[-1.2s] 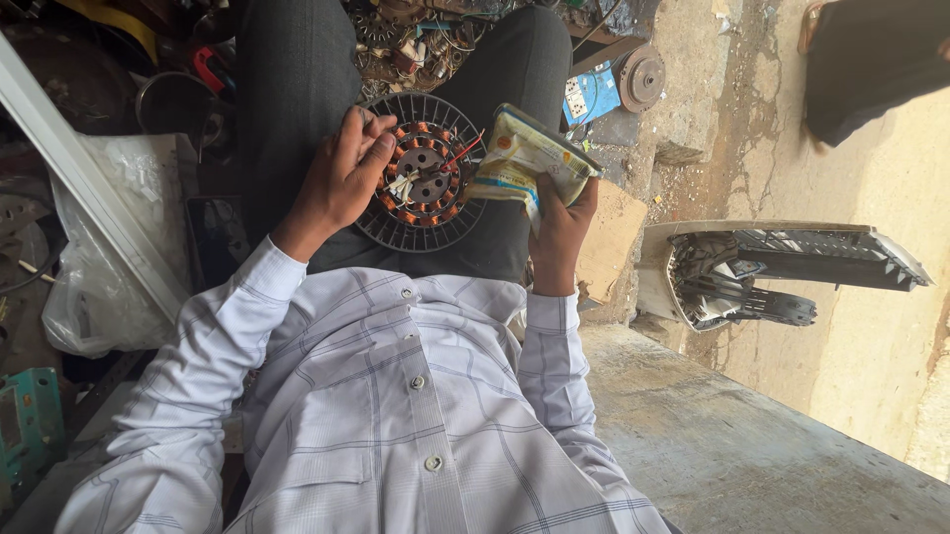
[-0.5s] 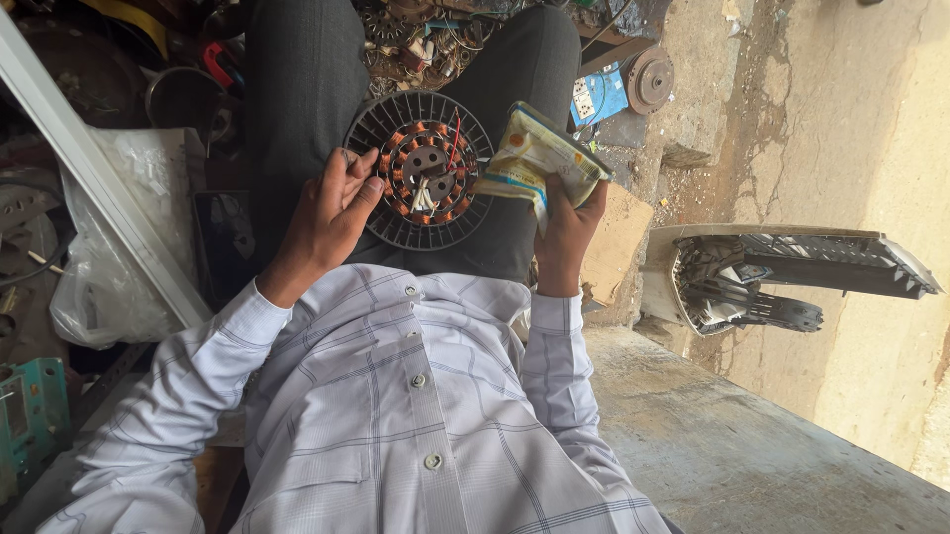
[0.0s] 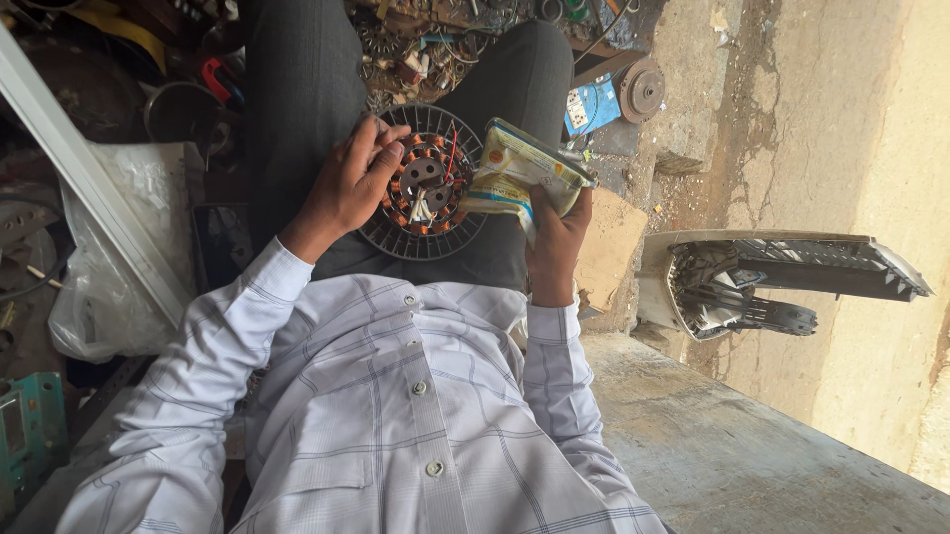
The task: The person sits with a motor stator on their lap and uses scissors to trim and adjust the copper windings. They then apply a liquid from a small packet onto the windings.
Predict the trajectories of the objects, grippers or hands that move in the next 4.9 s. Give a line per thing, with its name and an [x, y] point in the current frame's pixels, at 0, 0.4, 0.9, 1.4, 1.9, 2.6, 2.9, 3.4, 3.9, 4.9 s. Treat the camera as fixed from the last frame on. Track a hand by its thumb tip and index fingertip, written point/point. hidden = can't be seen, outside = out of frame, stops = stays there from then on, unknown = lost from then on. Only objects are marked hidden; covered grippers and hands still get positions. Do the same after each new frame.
motor stator with copper windings: [425, 182] [424, 184] [423, 183] [424, 184] [423, 183] [422, 173] [419, 180] [426, 178] [450, 163] [464, 183]
yellow and white liquid packet: [527, 175] [530, 179] [535, 169] [530, 184] [527, 184] [534, 169] [550, 154] [569, 155] [561, 101] [561, 76]
left hand: [399, 141]/[390, 145] [378, 171]/[369, 173] [375, 186]/[363, 184] [397, 145]/[385, 151] [379, 165]/[370, 171] [465, 239]/[469, 229] [416, 185]/[408, 162] [421, 159]/[405, 157] [477, 178]/[475, 167] [474, 203]/[475, 180]
right hand: [538, 188]/[559, 169] [544, 190]/[566, 172] [547, 184]/[566, 170] [546, 194]/[565, 178] [541, 199]/[562, 180] [551, 181]/[568, 165] [566, 188]/[561, 173] [576, 196]/[571, 173] [583, 133]/[588, 114] [582, 90]/[600, 62]

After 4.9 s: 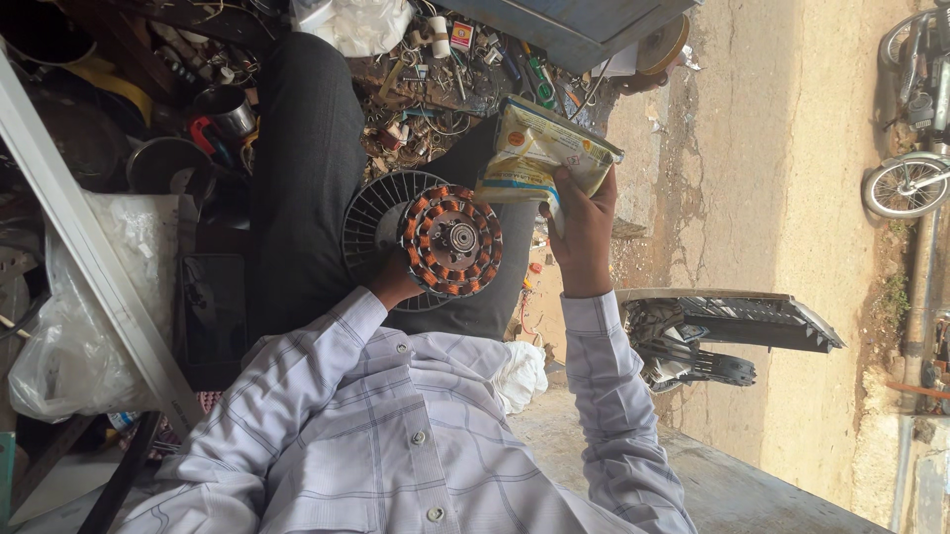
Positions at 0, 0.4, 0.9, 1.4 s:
yellow and white liquid packet: [543, 154] [545, 162] [549, 167] [559, 194]
right hand: [561, 167]/[576, 145] [562, 173]/[576, 149] [564, 175]/[579, 150] [574, 200]/[586, 176]

